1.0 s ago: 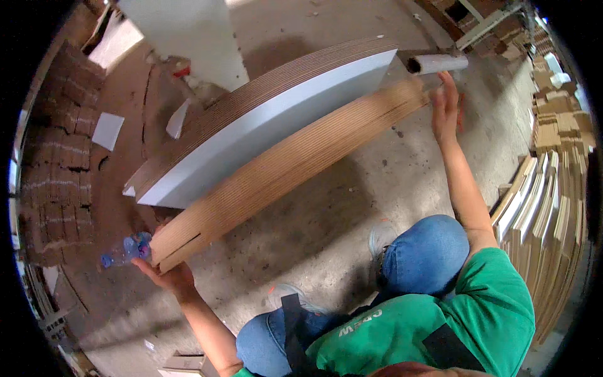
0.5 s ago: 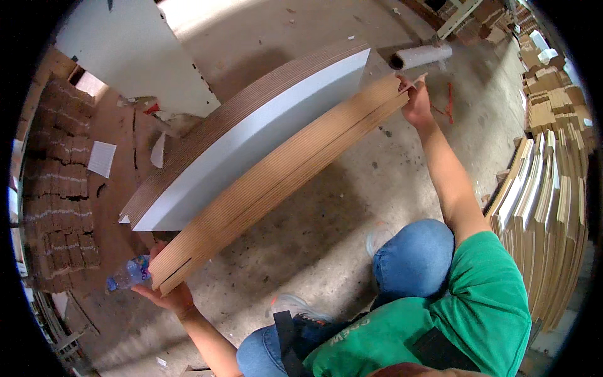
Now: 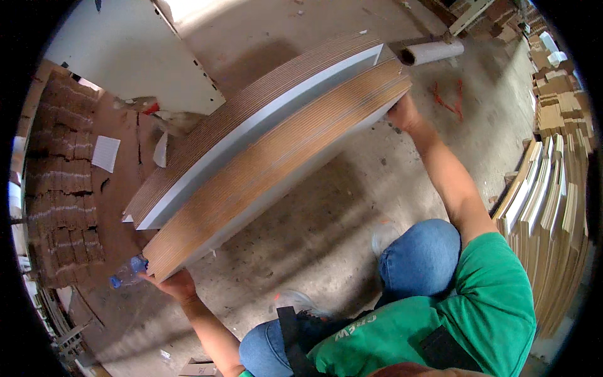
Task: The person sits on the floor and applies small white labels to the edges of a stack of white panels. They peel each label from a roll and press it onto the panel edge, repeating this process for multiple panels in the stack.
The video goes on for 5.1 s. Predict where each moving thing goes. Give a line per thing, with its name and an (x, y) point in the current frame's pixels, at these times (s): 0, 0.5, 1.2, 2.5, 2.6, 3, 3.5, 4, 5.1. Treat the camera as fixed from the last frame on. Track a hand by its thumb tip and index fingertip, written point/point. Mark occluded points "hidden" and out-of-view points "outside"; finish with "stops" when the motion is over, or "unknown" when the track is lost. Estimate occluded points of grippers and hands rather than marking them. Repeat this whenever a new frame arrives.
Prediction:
bundle of white-faced cardboard panels: (273, 164) (299, 188) (302, 168) hidden hidden hidden hidden (575, 282) (568, 270)
left hand: (138, 279)/(145, 253) (164, 281)/(168, 254) (150, 287)/(156, 263) unknown
right hand: (396, 78)/(378, 76) (392, 107)/(384, 97) (396, 102)/(386, 100) unknown

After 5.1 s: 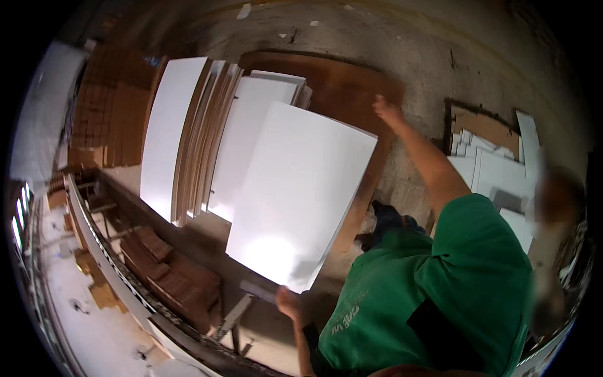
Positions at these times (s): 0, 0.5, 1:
left hand: (285, 291)/(286, 288) (325, 313)/(329, 313) (386, 327)/(392, 324)
right hand: (376, 103)/(375, 105) (430, 234)/(433, 231) (403, 212)/(405, 205)

